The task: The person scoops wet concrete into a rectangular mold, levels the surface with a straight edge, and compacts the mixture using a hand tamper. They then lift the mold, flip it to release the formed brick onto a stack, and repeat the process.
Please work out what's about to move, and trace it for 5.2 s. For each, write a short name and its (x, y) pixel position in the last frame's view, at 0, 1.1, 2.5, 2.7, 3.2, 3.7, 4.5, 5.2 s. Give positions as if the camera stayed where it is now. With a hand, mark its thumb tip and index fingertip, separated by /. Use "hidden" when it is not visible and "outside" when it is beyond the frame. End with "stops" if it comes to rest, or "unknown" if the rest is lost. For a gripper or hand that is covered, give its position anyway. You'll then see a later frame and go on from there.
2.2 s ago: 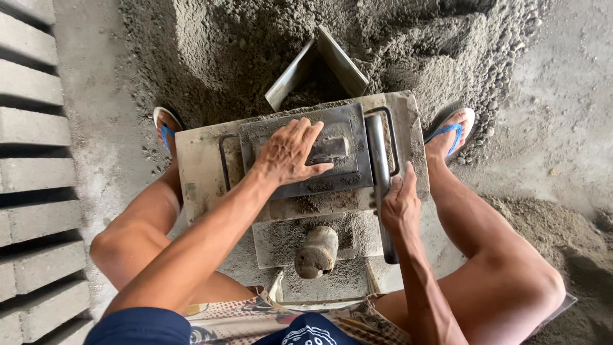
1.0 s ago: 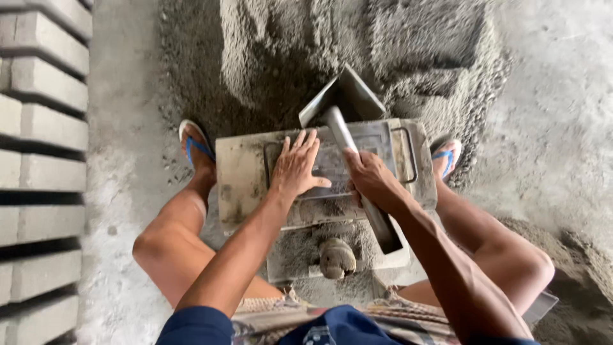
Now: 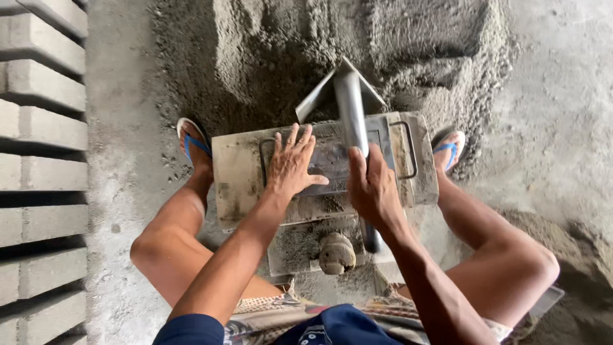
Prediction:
steel pipe: (358, 161) (352, 175) (428, 158) (417, 164) stops
steel brick mold with two handles: (337, 156) (337, 156) (335, 161) (335, 164) (338, 172) (331, 123) (354, 271) (342, 246)
metal press plate with raised grip: (333, 159) (334, 160) (339, 156) (339, 156) (339, 168) (333, 120) (355, 276) (353, 273)
left hand: (329, 190)/(314, 144) (329, 191)/(312, 146) (267, 139)/(266, 154) (271, 139)/(267, 154) (272, 150)/(263, 160) (261, 117)/(262, 127) (277, 246)/(279, 264) (286, 246)/(281, 257)
right hand: (349, 156)/(349, 178) (343, 162)/(343, 183) (441, 173)/(435, 174) (436, 184)/(438, 184) (400, 136)/(395, 136) (386, 80)/(382, 83) (439, 235)/(425, 250) (403, 241)/(401, 243)

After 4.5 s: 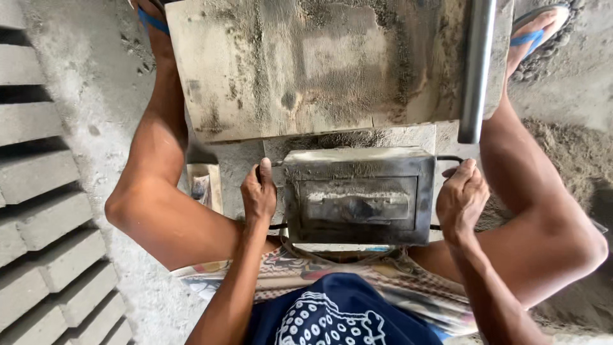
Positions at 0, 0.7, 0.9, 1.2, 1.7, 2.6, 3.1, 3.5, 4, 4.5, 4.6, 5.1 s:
steel brick mold with two handles: (358, 198) (349, 161) (341, 155) (341, 155) (341, 155) (341, 155) (341, 155) (341, 155) (341, 155) hidden hidden hidden
metal press plate with raised grip: (358, 206) (356, 203) (356, 203) (362, 200) (362, 196) (218, 70) (211, 78) stops
black rectangular base plate: hidden hidden hidden hidden hidden (340, 212) (357, 195) (356, 168) hidden hidden hidden hidden
left hand: (264, 165)/(269, 185) (283, 159)/(278, 170) (302, 160)/(302, 167) (376, 238)/(368, 197) (371, 229)/(369, 193) (234, 91)/(213, 92) (285, 162)/(308, 167) (267, 129)/(296, 136) unknown
right hand: (479, 160)/(454, 176) (425, 159)/(421, 160) (464, 186)/(457, 166) (422, 238)/(437, 206) (417, 239)/(434, 204) (314, 84)/(287, 52) (404, 167)/(391, 174) (426, 142)/(410, 153) unknown

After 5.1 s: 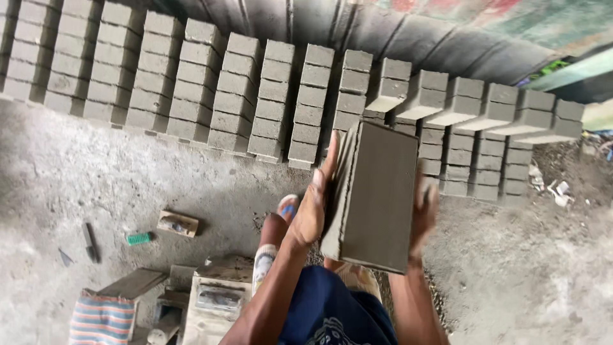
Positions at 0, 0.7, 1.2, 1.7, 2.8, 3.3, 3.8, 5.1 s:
concrete brick: (369, 196) (345, 192) (346, 178) (349, 184) (338, 164) (338, 164) (338, 164) hidden
black rectangular base plate: (380, 196) (343, 170) (341, 179) (342, 188) (351, 198) (418, 208) outside outside
left hand: (322, 174)/(338, 139) (328, 176)/(328, 167) (328, 156)/(328, 153) (328, 161)/(327, 154) (329, 176)/(333, 163) (336, 176)/(342, 167) (293, 289)/(298, 275) outside
right hand: (419, 194)/(420, 170) (358, 180)/(355, 171) (359, 166)/(352, 168) (368, 207)/(362, 194) (370, 203)/(366, 195) (435, 234)/(460, 229) outside outside

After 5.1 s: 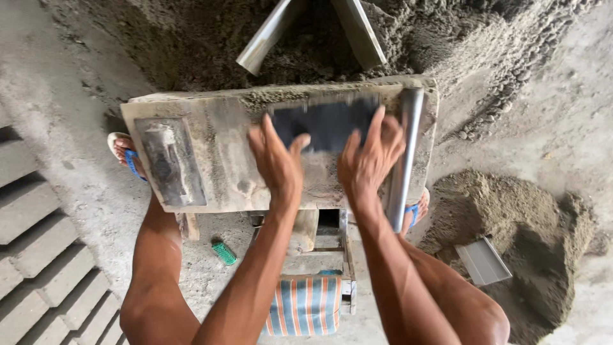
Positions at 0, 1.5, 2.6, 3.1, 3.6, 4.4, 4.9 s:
steel brick mold with two handles: (326, 225) (303, 228) (301, 167) stops
black rectangular base plate: (326, 125) (295, 182) (295, 182) (295, 182) hidden hidden hidden
flat metal scraper plate: (266, 36) (266, 36) (266, 36) (282, 7) outside (230, 14) outside
flat metal scraper plate: (360, 33) (360, 33) (360, 33) (355, 11) outside (349, 8) outside
left hand: (309, 142)/(267, 121) (255, 234)/(254, 218) (188, 169)/(199, 164) (265, 56)/(251, 33) outside (229, 43)/(228, 54) (236, 33)/(242, 42)
right hand: (359, 138)/(377, 114) (345, 237)/(351, 231) (405, 167)/(394, 178) (377, 47)/(381, 39) outside (336, 12)/(337, 39) (341, 9)/(333, 31)

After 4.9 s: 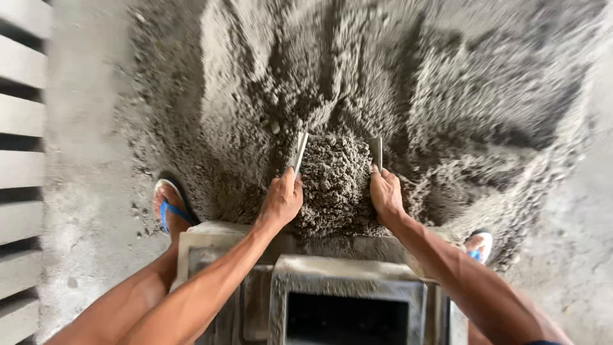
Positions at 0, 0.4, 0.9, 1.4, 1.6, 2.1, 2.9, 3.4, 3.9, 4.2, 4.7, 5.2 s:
flat metal scraper plate: (299, 158) (300, 196) (329, 288) (346, 313) outside (304, 286) outside (224, 288) (337, 163) (316, 186) stops
flat metal scraper plate: (377, 158) (437, 177) (435, 269) (404, 343) outside (357, 320) (347, 342) (470, 297) (367, 159) (365, 168) (378, 186) (378, 186)
left hand: (295, 185)/(298, 191) (301, 226)/(299, 214) (306, 301)/(303, 293) (315, 312)/(323, 301) outside/(329, 336) (288, 332)/(283, 299) outside (228, 309)/(220, 292) (318, 187)/(319, 173) (282, 196)/(272, 196) (109, 323)/(109, 298) (178, 344)/(169, 344)
right hand: (376, 174)/(368, 187) (425, 206)/(410, 213) (453, 308)/(431, 322) outside outside outside outside (452, 322)/(457, 339) (382, 190)/(384, 177) (378, 199)/(386, 203) outside/(57, 340) outside

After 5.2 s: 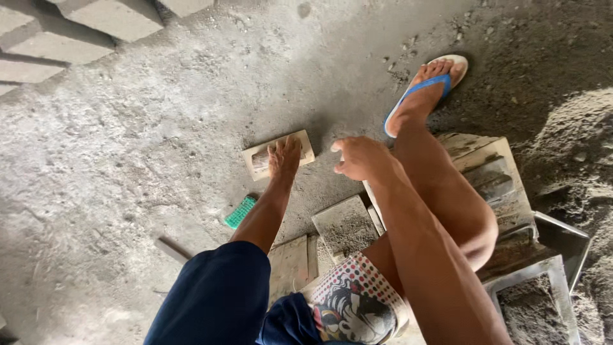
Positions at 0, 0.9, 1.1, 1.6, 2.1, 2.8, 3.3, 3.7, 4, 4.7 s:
wooden hand tamper: (278, 155) outside outside outside outside outside outside outside outside outside
left hand: (298, 154)/(298, 147) outside outside outside outside outside outside/(599, 340) (498, 313)/(558, 299) (497, 313)/(557, 302) (499, 321)/(556, 296)
right hand: (338, 168)/(338, 154) outside outside outside outside outside outside outside outside outside

